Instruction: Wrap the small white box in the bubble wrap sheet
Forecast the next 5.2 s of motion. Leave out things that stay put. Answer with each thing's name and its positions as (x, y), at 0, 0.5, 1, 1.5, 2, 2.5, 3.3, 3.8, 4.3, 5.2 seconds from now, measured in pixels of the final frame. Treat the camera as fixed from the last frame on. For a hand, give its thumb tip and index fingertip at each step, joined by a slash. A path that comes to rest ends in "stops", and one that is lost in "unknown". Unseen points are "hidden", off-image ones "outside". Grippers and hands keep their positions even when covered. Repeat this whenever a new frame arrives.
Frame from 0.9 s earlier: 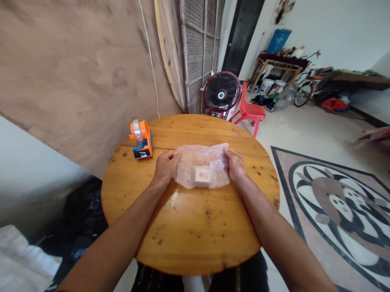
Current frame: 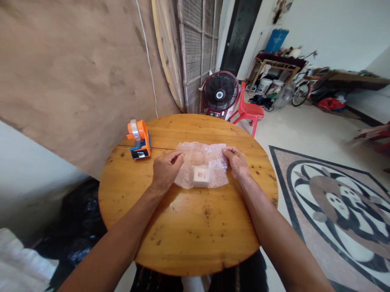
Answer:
bubble wrap sheet: (202, 165) (202, 164) (203, 165) (201, 165) (204, 169) (199, 176) (198, 180) (196, 181) stops
left hand: (181, 155)/(183, 155) (185, 165)/(194, 162) (196, 164)/(201, 153) (201, 170)/(208, 162) (199, 175)/(201, 162) (188, 166)/(193, 167) (199, 198)/(201, 158) (201, 195)/(201, 156) (202, 192)/(199, 154) (199, 195)/(203, 159)
right hand: (223, 150)/(225, 152) (223, 152)/(224, 151) (226, 151)/(227, 147) (221, 169)/(211, 159) (214, 156)/(207, 155) (216, 154)/(207, 165) (210, 165)/(208, 151) (203, 181)/(200, 157) (204, 180)/(200, 166) unknown

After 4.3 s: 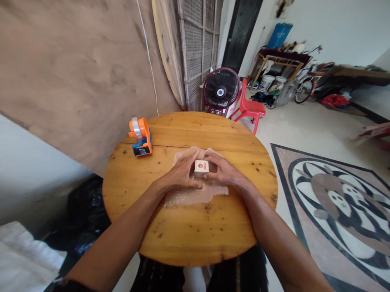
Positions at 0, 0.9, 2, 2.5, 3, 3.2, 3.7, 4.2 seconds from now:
small white box: (202, 168) hidden (237, 171) stops
left hand: (202, 188)/(199, 151) (199, 191)/(203, 156) (200, 190)/(202, 161) (199, 184)/(198, 161) (198, 172)/(198, 163) (198, 174)/(198, 163) stops

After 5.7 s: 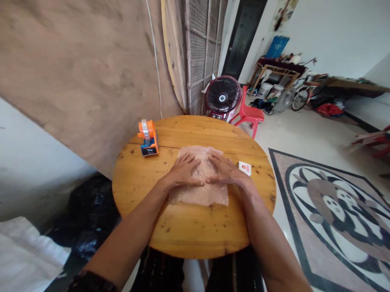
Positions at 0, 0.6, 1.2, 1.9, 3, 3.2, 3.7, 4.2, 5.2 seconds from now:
small white box: (244, 169) (244, 169) (244, 169) (210, 163) (198, 171) (198, 171) (199, 171) stops
left hand: (203, 185)/(200, 162) (198, 179)/(199, 163) (200, 187)/(199, 163) (200, 186)/(200, 163) (199, 187)/(198, 156) (199, 186)/(200, 157) (194, 176)/(200, 155) (189, 175)/(202, 161) (189, 200)/(198, 179)
right hand: (207, 181)/(208, 157) (208, 175)/(208, 159) (219, 172)/(217, 157) (215, 173)/(214, 155) (203, 178)/(198, 166) (203, 179)/(198, 166) (203, 179)/(198, 165) (203, 179)/(196, 164) (204, 173)/(201, 158)

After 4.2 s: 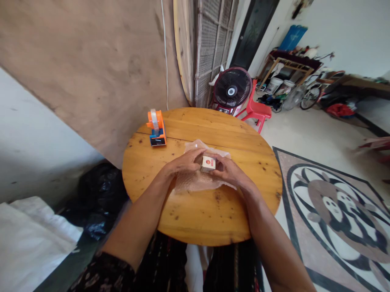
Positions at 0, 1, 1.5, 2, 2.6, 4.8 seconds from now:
bubble wrap sheet: (205, 169) (210, 172) (211, 165) (212, 160) (210, 159) (207, 157)
left hand: (198, 168)/(211, 154) (199, 191)/(207, 172) (202, 180)/(207, 178) (209, 162)/(209, 160) (209, 159)/(206, 160) (200, 159)/(190, 162)
right hand: (212, 172)/(204, 157) (213, 166)/(210, 151) (222, 155)/(215, 144) (227, 150)/(217, 143) (216, 161)/(212, 149) (212, 158)/(206, 149)

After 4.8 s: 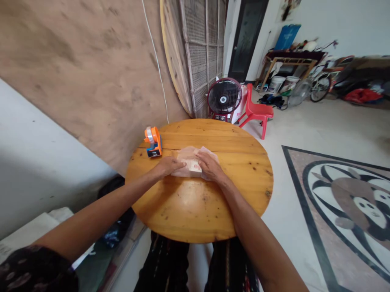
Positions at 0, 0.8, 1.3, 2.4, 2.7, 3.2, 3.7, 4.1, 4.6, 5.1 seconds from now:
bubble wrap sheet: (194, 162) (195, 162) (197, 161) (201, 160) (201, 160) (200, 159) (199, 160) (199, 159) (204, 161) (203, 161)
left hand: (186, 164)/(178, 168) (190, 166)/(187, 158) (191, 159)/(189, 160) (196, 164)/(195, 164) (195, 166)/(197, 167) (194, 169)/(194, 172) (193, 165)/(193, 170) (192, 167)/(195, 167) (192, 167)/(199, 163) (194, 167)/(203, 160)
right hand: (199, 162)/(194, 155) (199, 163)/(192, 155) (200, 163)/(192, 157) (198, 163)/(195, 155) (199, 162)/(196, 155) (200, 161)/(196, 156) (199, 156)/(196, 157) (198, 148)/(197, 144) (205, 146)/(205, 140) (211, 148)/(214, 144)

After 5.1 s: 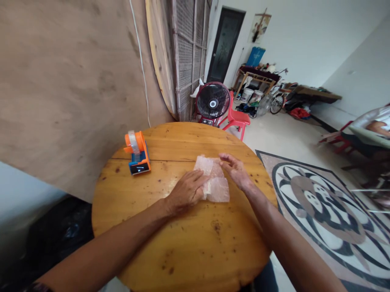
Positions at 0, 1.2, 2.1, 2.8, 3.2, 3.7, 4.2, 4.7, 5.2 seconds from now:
bubble wrap sheet: (211, 179) (208, 178) (204, 178) (201, 179) (200, 177) (201, 174) stops
left hand: (200, 188)/(211, 178) (201, 187)/(209, 179) (204, 186)/(208, 182) (195, 180)/(202, 175) (198, 186)/(203, 187) (205, 184)/(201, 187) (200, 182)/(199, 184) (201, 182)/(206, 174) (202, 181)/(209, 178)
right hand: (219, 163)/(218, 156) (215, 184)/(219, 189) (208, 181)/(211, 176) (208, 191)/(204, 172) (206, 193)/(203, 169) (206, 192)/(202, 163) (207, 186)/(206, 167) (207, 175)/(201, 173) (214, 154)/(210, 153)

